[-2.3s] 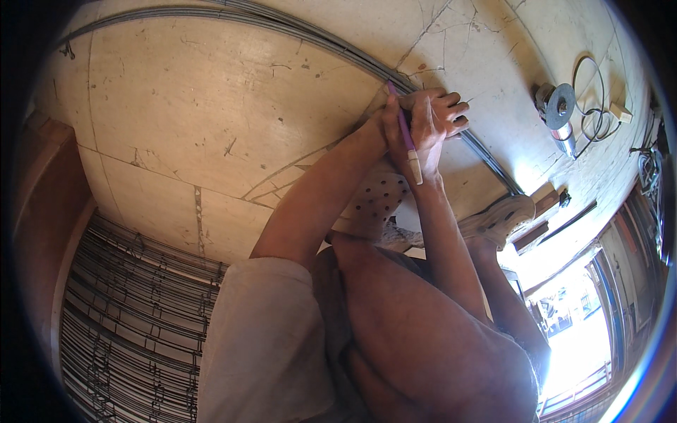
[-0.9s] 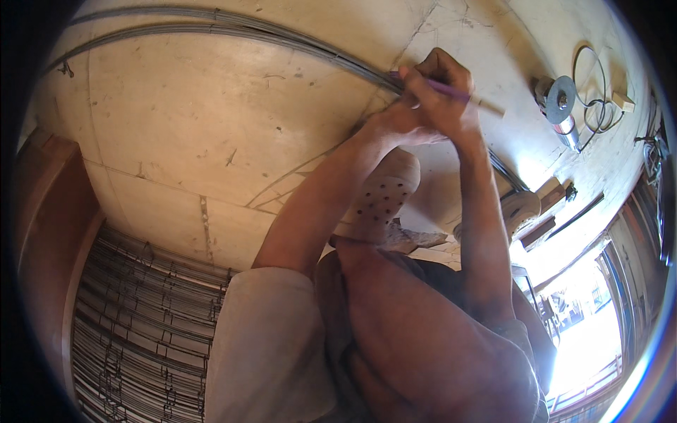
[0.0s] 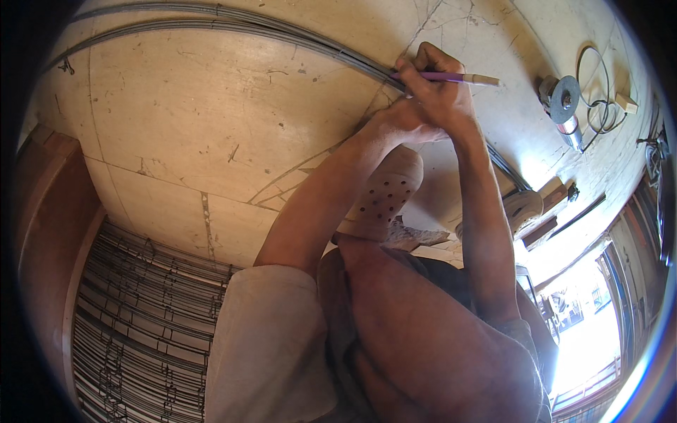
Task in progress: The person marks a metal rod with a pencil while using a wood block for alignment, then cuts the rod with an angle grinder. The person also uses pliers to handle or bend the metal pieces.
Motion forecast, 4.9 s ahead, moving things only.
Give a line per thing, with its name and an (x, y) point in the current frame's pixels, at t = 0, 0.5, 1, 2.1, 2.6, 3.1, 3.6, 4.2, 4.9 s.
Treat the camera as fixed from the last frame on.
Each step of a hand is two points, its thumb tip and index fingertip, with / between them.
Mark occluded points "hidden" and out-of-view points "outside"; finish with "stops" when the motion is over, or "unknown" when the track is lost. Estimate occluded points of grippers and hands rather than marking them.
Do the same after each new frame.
purple marker pen: (445, 77) (445, 77) (445, 78) (446, 80) (444, 78) (443, 80) (458, 80) (396, 135) (399, 134)
left hand: (450, 128)/(457, 106) (453, 130)/(461, 107) (454, 131)/(462, 109) (451, 126)/(455, 105) (454, 130)/(457, 110) (452, 131)/(456, 112) (448, 125)/(456, 105) (453, 124)/(466, 114) (456, 105)/(471, 103)
right hand: (399, 66)/(416, 75) (399, 65)/(415, 74) (399, 66)/(416, 75) (401, 61)/(423, 76) (401, 59)/(425, 77) (401, 61)/(425, 80) (419, 58)/(430, 76) (386, 115)/(397, 109) (391, 106)/(402, 106)

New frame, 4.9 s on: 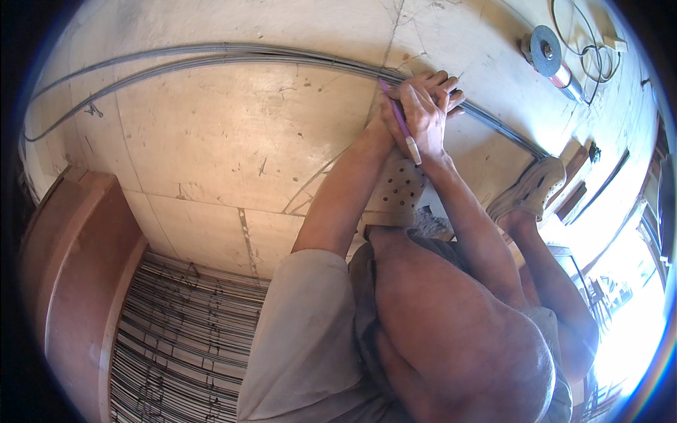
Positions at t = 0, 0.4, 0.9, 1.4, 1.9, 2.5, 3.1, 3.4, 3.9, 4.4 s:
purple marker pen: (401, 122) (399, 122) (407, 129) (625, 198) (561, 220) (492, 240) (476, 267) (473, 258) (488, 255) hidden
short thin steel rod: hidden hidden hidden (513, 136) (549, 213) (523, 245) (513, 267) (497, 264) (511, 261) (511, 261)
left hand: (445, 84)/(462, 81) (437, 80)/(457, 82) (439, 103)/(450, 90) (453, 112)/(452, 95) (446, 159)/(441, 150) (515, 225)/(540, 230) (380, 82)/(395, 56) (357, 77)/(363, 35) (478, 127)/(467, 78) (435, 117)/(420, 82)
right hand: (388, 98)/(398, 97) (384, 100)/(394, 98) (394, 106)/(402, 92) (624, 182)/(622, 168) (550, 211)/(564, 198) (494, 230)/(499, 225) (482, 263)/(486, 260) (480, 257)/(482, 256) (485, 263)/(484, 263) (474, 256)/(473, 259)

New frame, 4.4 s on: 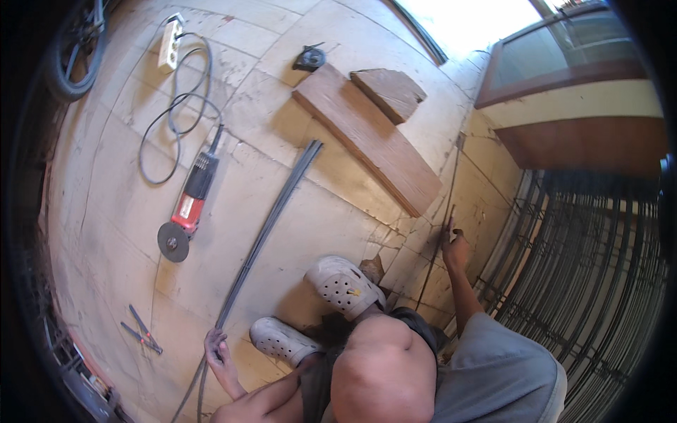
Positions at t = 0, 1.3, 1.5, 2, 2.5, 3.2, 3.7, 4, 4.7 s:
bundle of long bent steel rods: (215, 338) (228, 326) (226, 321) (198, 317) (171, 313) (193, 334) (202, 338) (200, 343) (203, 351)
long wooden plank: (368, 139) (359, 142) (315, 189) (233, 376) (201, 345) (182, 332) (190, 337) stops
red and black angle grinder: (188, 208) (188, 208) (188, 208) (188, 208) (188, 208) (188, 208) (188, 208) (188, 208) (200, 196)
left hand: (223, 341)/(213, 329) (224, 337)/(212, 334) (222, 336)/(211, 332) (194, 337)/(184, 333) (166, 334)/(155, 329) (188, 351)/(175, 345) (200, 352)/(185, 345) (174, 366)/(171, 364) (242, 393)/(242, 386)
right hand: (447, 233)/(454, 230) (420, 201)/(429, 144) (417, 252)/(410, 177) (304, 400)/(252, 356) (254, 369)/(225, 333) (220, 364)/(207, 335) (201, 330)/(200, 309) (204, 325)/(215, 302) (214, 203)/(193, 186)

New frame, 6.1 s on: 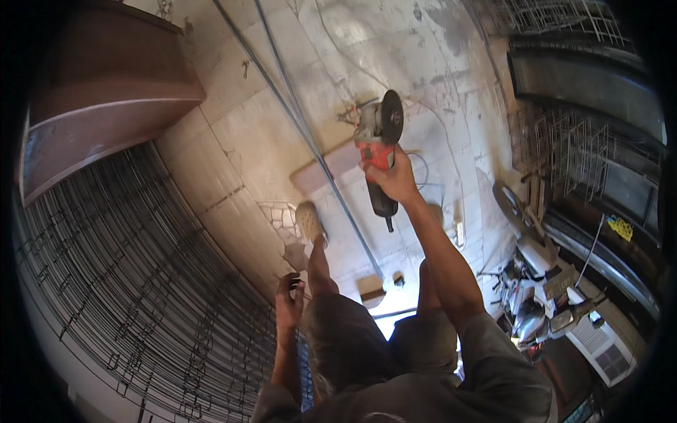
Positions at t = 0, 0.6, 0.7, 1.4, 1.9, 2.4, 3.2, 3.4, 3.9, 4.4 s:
red and black angle grinder: (379, 159) (422, 151) (422, 154) (530, 126) (375, 181) (338, 168) (360, 156) (359, 154) (358, 146) (351, 162)
left hand: (300, 284)/(295, 277) (476, 212)/(450, 202) (476, 210)/(450, 200) (411, 325)/(407, 326) (401, 212)/(400, 203) (352, 169)/(350, 162) (354, 158)/(358, 151) (354, 159)/(357, 150) (353, 152)/(356, 139) (339, 213)/(338, 218)
right hand: (367, 164)/(379, 140) (419, 162)/(414, 146) (419, 163)/(414, 147) (533, 139)/(518, 106) (378, 183)/(370, 171) (345, 159)/(339, 163) (360, 147)/(362, 158) (361, 145)/(362, 154) (360, 141)/(363, 147) (355, 164)/(345, 156)

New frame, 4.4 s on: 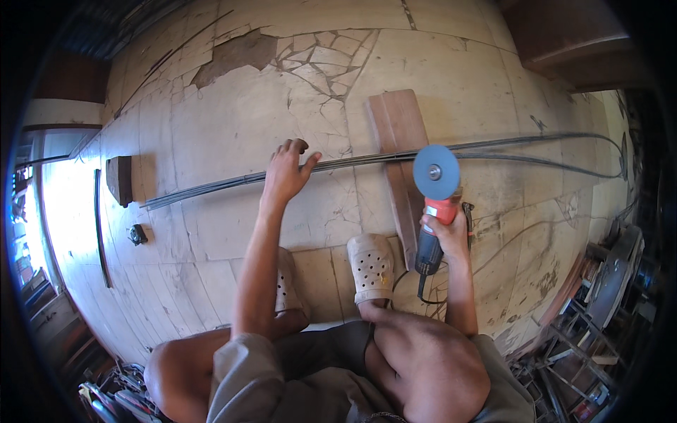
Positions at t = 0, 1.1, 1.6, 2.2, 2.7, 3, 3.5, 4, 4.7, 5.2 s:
bundle of long bent steel rods: (415, 155) (423, 155) (432, 151) (421, 153) (420, 153) (419, 153) (419, 153) (421, 153) stops
red and black angle grinder: (438, 211) (410, 209) (415, 204) (399, 197) (399, 194) (399, 193) (398, 192) stops
left hand: (318, 155)/(302, 151) (314, 173)/(313, 174) (314, 173)/(311, 172) (314, 174)/(306, 170) (314, 173)/(306, 170) (313, 174)/(306, 170) (314, 173)/(306, 170) (314, 174)/(307, 170) (315, 174)/(308, 169) (319, 172)/(309, 169)
right hand: (424, 217)/(433, 201) (397, 208)/(405, 201) (401, 199)/(407, 198) (384, 203)/(395, 191) (383, 199)/(392, 190) (383, 197)/(392, 189) (381, 199)/(391, 188) (383, 197)/(393, 185) stops

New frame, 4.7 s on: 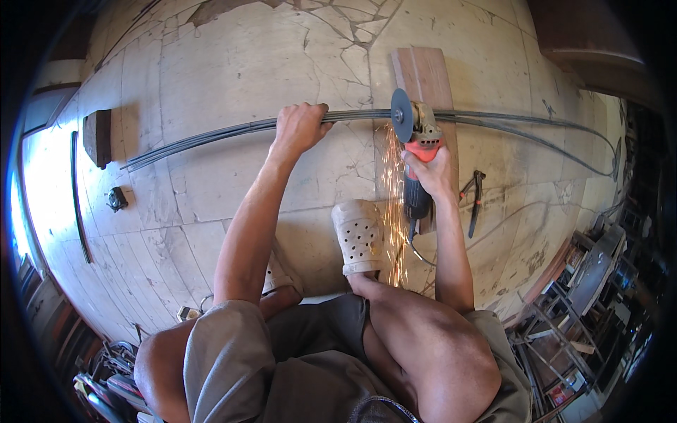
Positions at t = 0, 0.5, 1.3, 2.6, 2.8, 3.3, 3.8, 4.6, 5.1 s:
left hand: (328, 124)/(319, 118) (332, 122)/(320, 118) (335, 128)/(323, 120) (233, 136)/(221, 137) stops

